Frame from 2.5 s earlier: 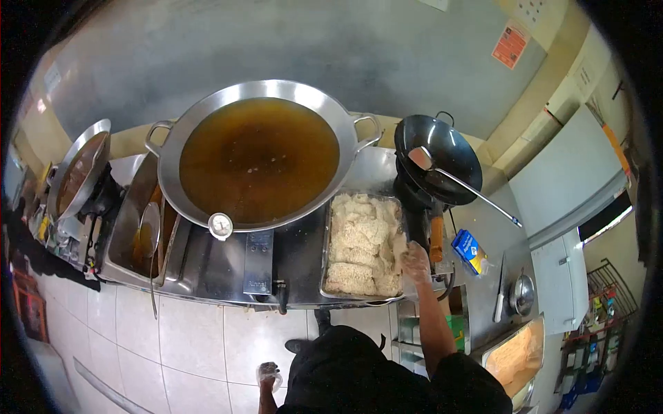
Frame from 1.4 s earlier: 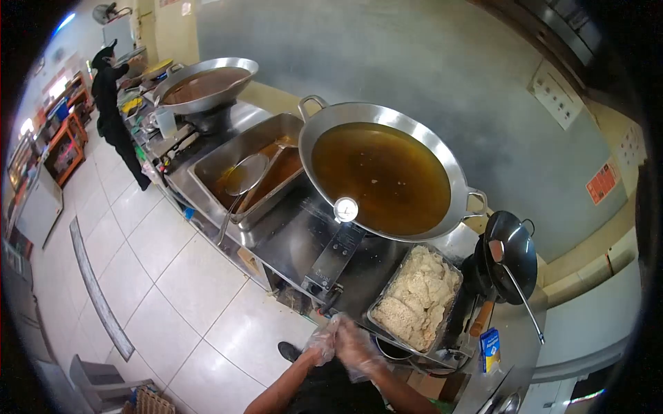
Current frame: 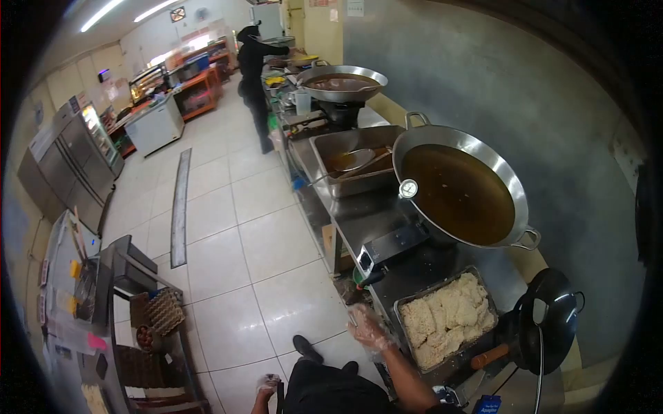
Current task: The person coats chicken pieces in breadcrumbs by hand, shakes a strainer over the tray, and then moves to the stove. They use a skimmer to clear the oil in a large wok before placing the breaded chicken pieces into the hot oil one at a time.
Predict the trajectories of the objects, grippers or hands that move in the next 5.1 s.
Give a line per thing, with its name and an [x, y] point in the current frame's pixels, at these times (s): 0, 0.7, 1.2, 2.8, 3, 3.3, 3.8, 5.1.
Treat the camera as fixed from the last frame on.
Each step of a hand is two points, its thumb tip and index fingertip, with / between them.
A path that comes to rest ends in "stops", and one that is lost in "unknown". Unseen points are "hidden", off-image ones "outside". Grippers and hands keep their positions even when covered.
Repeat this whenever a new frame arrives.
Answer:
breaded chicken piece: hidden hidden hidden [444, 340] [444, 340] [444, 340] [457, 327] [480, 211]
left hand: [276, 375]/[277, 380] [237, 322]/[238, 324] [248, 296]/[249, 296] [266, 291]/[265, 292] [280, 284]/[280, 286] [283, 288]/[282, 289] [282, 296]/[281, 297] [274, 320]/[274, 315]
right hand: [352, 322]/[355, 311] [365, 190]/[376, 174] [381, 176]/[391, 160] [452, 337]/[447, 327] [444, 334]/[449, 327] [452, 322]/[460, 318] [457, 313]/[469, 313] [513, 268]/[517, 262]

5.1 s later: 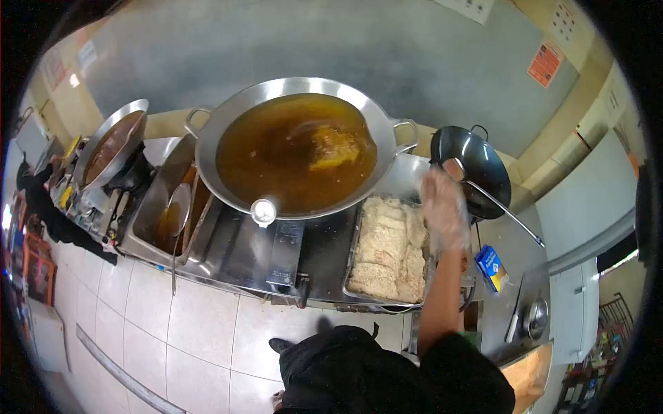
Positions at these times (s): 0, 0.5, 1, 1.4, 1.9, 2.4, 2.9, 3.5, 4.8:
breaded chicken piece: [412, 277] [412, 277] [412, 279] [412, 274] [402, 172] [335, 156] [335, 156] [335, 156] hidden
breaded chicken piece: [415, 225] [415, 225] [415, 225] [415, 225] [415, 225] [415, 225] [415, 225] [418, 228] [390, 161]
left hand: [286, 388]/[280, 385] [257, 347]/[258, 347] [280, 380]/[277, 382] [271, 367]/[271, 366] [270, 367]/[272, 367] [282, 385]/[279, 384] [266, 370]/[268, 369] [278, 380]/[279, 380] [273, 375]/[272, 374]
right hand: [431, 189]/[431, 180] [415, 258]/[417, 251] [412, 257]/[411, 248] [415, 260]/[416, 255] [422, 157]/[418, 144] [352, 117]/[342, 106] [413, 229]/[417, 218] [421, 225]/[419, 217] [392, 148]/[386, 137]

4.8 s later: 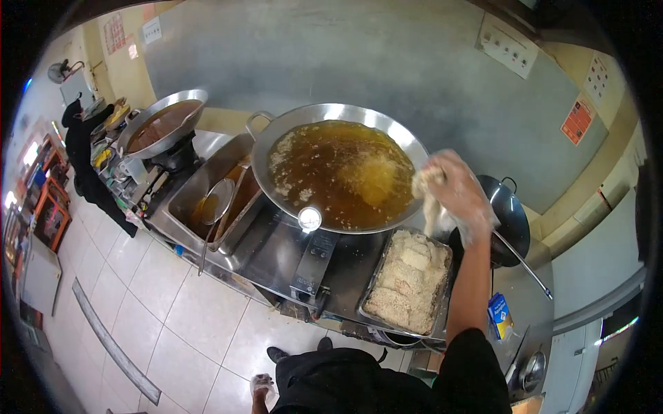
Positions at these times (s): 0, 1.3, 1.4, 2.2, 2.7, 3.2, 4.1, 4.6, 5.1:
breaded chicken piece: [428, 197] [340, 170] [340, 170] hidden hidden hidden hidden hidden hidden
breaded chicken piece: [416, 258] [426, 259] [422, 258] [428, 277] [349, 184] [298, 179] hidden hidden hidden
left hand: [267, 378]/[267, 376] [251, 357]/[253, 359] [256, 360]/[256, 361] [265, 373]/[267, 374] [275, 385]/[274, 387] [283, 398]/[280, 394] [262, 369]/[263, 369] [268, 383]/[269, 384] [269, 382]/[270, 382]
right hand: [434, 183]/[430, 173] [421, 258]/[426, 251] [435, 251]/[428, 251] [427, 275]/[428, 264] [363, 185]/[354, 168] [335, 146]/[330, 134] [433, 245]/[432, 244] [419, 244]/[422, 234] [416, 242]/[414, 239]

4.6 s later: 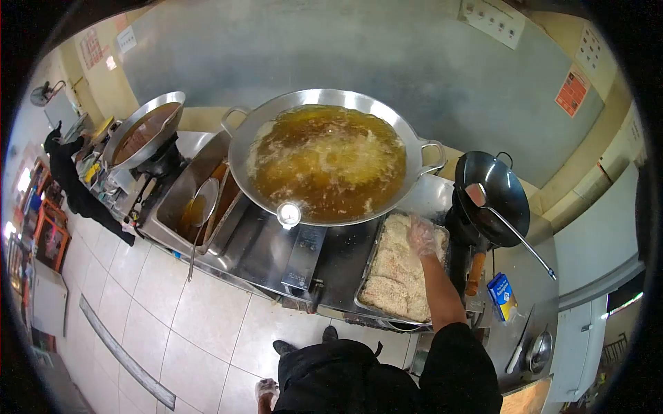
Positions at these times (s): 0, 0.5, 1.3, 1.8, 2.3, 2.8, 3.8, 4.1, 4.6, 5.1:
breaded chicken piece: [403, 231] [401, 236] [405, 200] [286, 143] [258, 164] hidden hidden hidden hidden hidden
breaded chicken piece: hidden hidden hidden hidden hidden [412, 263] [412, 269] [412, 268] [426, 228] [338, 182]
left hand: [272, 380]/[273, 381] [273, 379]/[274, 379] [270, 374]/[271, 374] [282, 384]/[280, 386] [273, 383]/[274, 383] [276, 342]/[276, 342] [264, 357]/[266, 357] [270, 367]/[273, 369] [275, 378]/[275, 380] [277, 385]/[277, 387]
right hand: [413, 228]/[415, 218] [409, 226]/[407, 223] [421, 194]/[422, 175] [293, 136]/[297, 128] [377, 129]/[373, 124] [427, 243]/[430, 228] [405, 264]/[417, 255] [409, 265]/[417, 258] [426, 236]/[436, 218] [356, 181]/[351, 171]

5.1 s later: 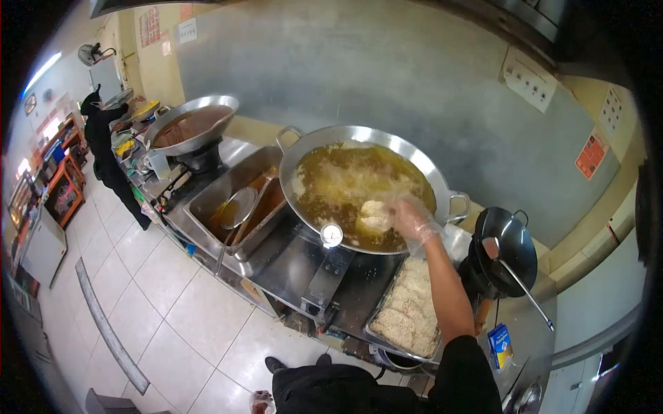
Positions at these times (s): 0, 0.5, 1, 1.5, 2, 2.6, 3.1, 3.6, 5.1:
breaded chicken piece: [393, 327] [393, 327] [393, 327] [396, 322] [443, 245] [380, 210] hidden hidden hidden
breaded chicken piece: hidden hidden hidden hidden hidden hidden [413, 295] [409, 300] [425, 286]
left hand: [268, 395]/[268, 397] [270, 390]/[270, 392] [263, 376]/[262, 375] [267, 381]/[266, 383] [265, 378]/[265, 379] [270, 399]/[271, 401] [263, 370]/[263, 372] [270, 381]/[270, 383] [266, 388]/[268, 392]
right hand: [396, 217]/[393, 208] [420, 305]/[425, 298] [421, 315]/[424, 308] [402, 328]/[409, 318] [448, 253]/[452, 239] [401, 195]/[399, 185] [419, 296]/[418, 290] [406, 302]/[406, 292] [423, 295]/[425, 279]

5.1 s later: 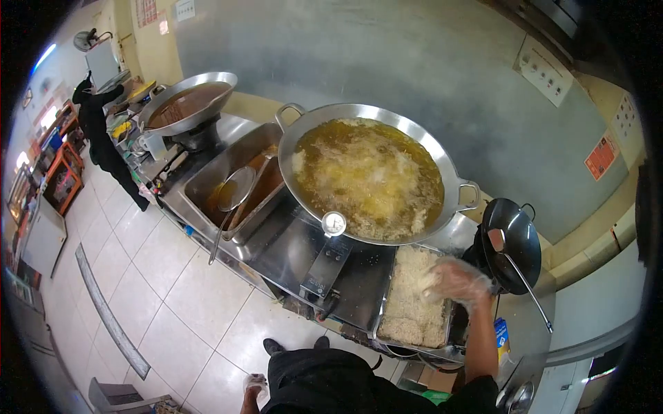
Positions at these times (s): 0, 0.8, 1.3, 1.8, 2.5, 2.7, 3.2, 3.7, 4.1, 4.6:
breaded chicken piece: [431, 283] [343, 158] hidden hidden hidden hidden hidden hidden hidden hidden
breaded chicken piece: hidden hidden [426, 265] [426, 265] [419, 263] [417, 262] [430, 272] [460, 210] [419, 177] [419, 192]
left hand: [264, 375]/[265, 380] [272, 396]/[268, 389] [259, 370]/[259, 370] [260, 363]/[260, 363] [259, 366]/[259, 367] [261, 371]/[261, 371] [262, 376]/[264, 377] [261, 366]/[264, 369] [263, 379]/[261, 379] [266, 342]/[265, 341]
right hand: [429, 292]/[432, 274] [352, 135]/[347, 129] [451, 246]/[451, 243] [414, 279]/[424, 272] [417, 259]/[423, 250] [416, 257]/[422, 246] [434, 273]/[440, 260] [476, 207]/[476, 193] [433, 162]/[428, 158] [413, 271]/[412, 269]

